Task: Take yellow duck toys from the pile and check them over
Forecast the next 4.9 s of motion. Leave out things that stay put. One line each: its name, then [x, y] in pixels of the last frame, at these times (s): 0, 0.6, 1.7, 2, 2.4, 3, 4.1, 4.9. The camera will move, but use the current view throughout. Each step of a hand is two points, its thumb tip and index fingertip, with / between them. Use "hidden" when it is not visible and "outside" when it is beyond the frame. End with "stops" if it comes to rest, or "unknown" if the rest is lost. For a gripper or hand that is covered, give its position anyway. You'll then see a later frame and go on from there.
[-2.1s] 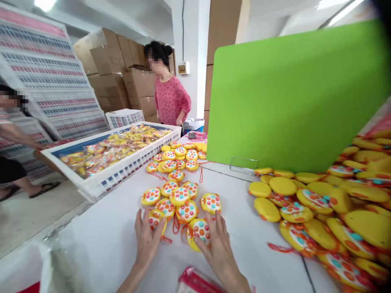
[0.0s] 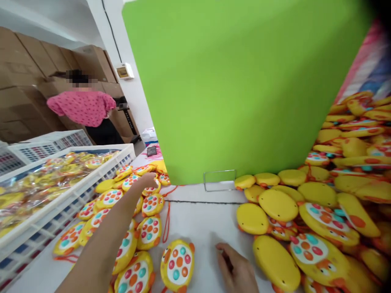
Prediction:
yellow duck toy: [150, 186] outside hidden hidden hidden hidden hidden hidden
yellow duck toy: [276, 263] [276, 263] [276, 263] [276, 263] [260, 245] outside outside outside
yellow duck toy: hidden [320, 271] [320, 271] [320, 271] [320, 271] [320, 271] [320, 271] outside
left hand: [161, 178]/[158, 177] [155, 272]/[154, 246] unknown
right hand: [219, 252]/[214, 248] [220, 282]/[212, 261] unknown

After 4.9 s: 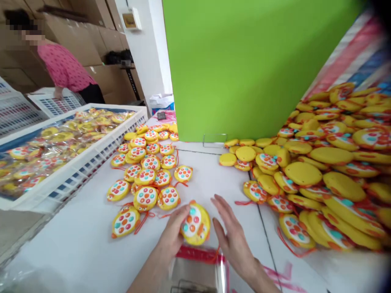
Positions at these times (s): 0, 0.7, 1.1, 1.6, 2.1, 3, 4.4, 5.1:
yellow duck toy: [195, 224] [206, 226] [203, 225] [200, 240] [93, 179] stops
yellow duck toy: [255, 191] [255, 191] [255, 191] [255, 191] [255, 191] [219, 201] [203, 229] [168, 196]
left hand: [192, 207]/[194, 210] [200, 220]/[199, 210] [207, 232]/[193, 207] [202, 232]/[200, 233] [159, 207]/[158, 205] [203, 226]/[202, 223] [208, 237]/[198, 212] [162, 197]/[163, 193]
right hand: [216, 224]/[209, 202] [215, 221]/[211, 212] [214, 227]/[210, 216] [208, 242]/[203, 224] [258, 208]/[255, 194] [223, 190]/[224, 184] [212, 224]/[208, 216] [236, 201]/[235, 192]

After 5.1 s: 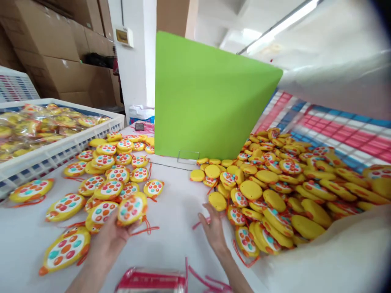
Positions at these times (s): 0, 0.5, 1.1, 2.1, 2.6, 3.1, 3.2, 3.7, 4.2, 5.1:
yellow duck toy: [132, 209] [133, 193] stops
yellow duck toy: [218, 200] [200, 206] [174, 238] [112, 198] [104, 172] stops
yellow duck toy: [197, 175] [197, 175] [197, 175] [197, 175] [196, 175] [177, 195] [169, 207] [161, 235] [160, 251] [150, 261]
left hand: [125, 211]/[127, 207] [156, 237]/[158, 234] [175, 247]/[168, 231] [109, 207]/[114, 204] unknown
right hand: [200, 215]/[200, 207] [208, 203]/[205, 200] [185, 240]/[181, 230] [176, 248]/[174, 240] [195, 187]/[193, 177] [188, 188]/[186, 190] [182, 204]/[179, 203] [173, 235]/[170, 231] [172, 243]/[166, 241] [167, 256]/[163, 248]

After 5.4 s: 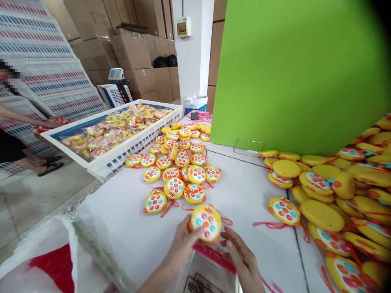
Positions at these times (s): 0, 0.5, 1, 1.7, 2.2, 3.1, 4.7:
yellow duck toy: [174, 188] [174, 188] [174, 188] [176, 191] [196, 216] [210, 221] [175, 192]
yellow duck toy: [205, 223] [175, 166] stops
yellow duck toy: [285, 211] [285, 211] [275, 208] [249, 210] [250, 212] [250, 212] [244, 208]
left hand: [204, 224]/[203, 214] [178, 205]/[176, 203] [199, 226]/[200, 225] [180, 190]/[171, 180] [196, 214]/[194, 197] [204, 231]/[206, 216] unknown
right hand: [230, 241]/[226, 229] [274, 232]/[277, 220] [278, 215]/[268, 196] [239, 220]/[236, 209] [209, 212]/[200, 211] [207, 222]/[216, 208] [239, 216]/[248, 198]

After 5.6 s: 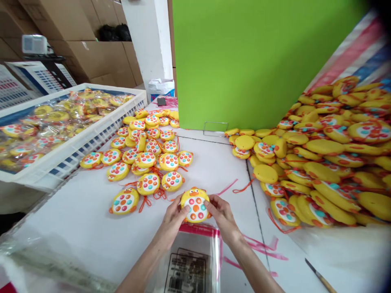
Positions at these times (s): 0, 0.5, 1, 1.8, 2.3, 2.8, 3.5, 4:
yellow duck toy: [195, 205] [191, 209] [173, 190] [161, 170] stops
yellow duck toy: [244, 142] [244, 142] [244, 142] [243, 141] [243, 139] [218, 158] [195, 223] [197, 238]
left hand: [192, 203]/[191, 191] [198, 221]/[188, 197] [175, 193]/[165, 180] unknown
right hand: [205, 200]/[202, 200] [199, 208]/[196, 204] [203, 210]/[201, 203] [242, 151]/[241, 144] [241, 143]/[239, 140] [227, 161]/[223, 162] [212, 217]/[203, 210] [209, 236]/[206, 233]

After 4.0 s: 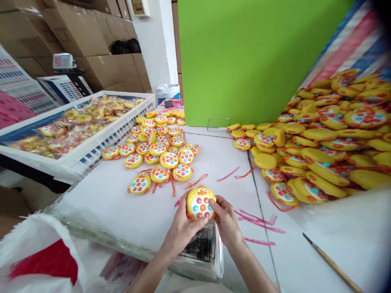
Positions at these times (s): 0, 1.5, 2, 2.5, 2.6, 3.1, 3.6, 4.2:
yellow duck toy: [201, 203] [152, 168] stops
yellow duck toy: [243, 143] [243, 143] [234, 144] [220, 162] [217, 167] [196, 184] [192, 192] [188, 195]
left hand: [205, 213]/[194, 190] [145, 199]/[141, 190] unknown
right hand: [211, 199]/[209, 201] [234, 170]/[233, 162] [232, 152]/[232, 144] [216, 165]/[222, 154] [212, 172]/[218, 158] [209, 185]/[205, 180] [200, 191]/[197, 189] [199, 198]/[196, 184]

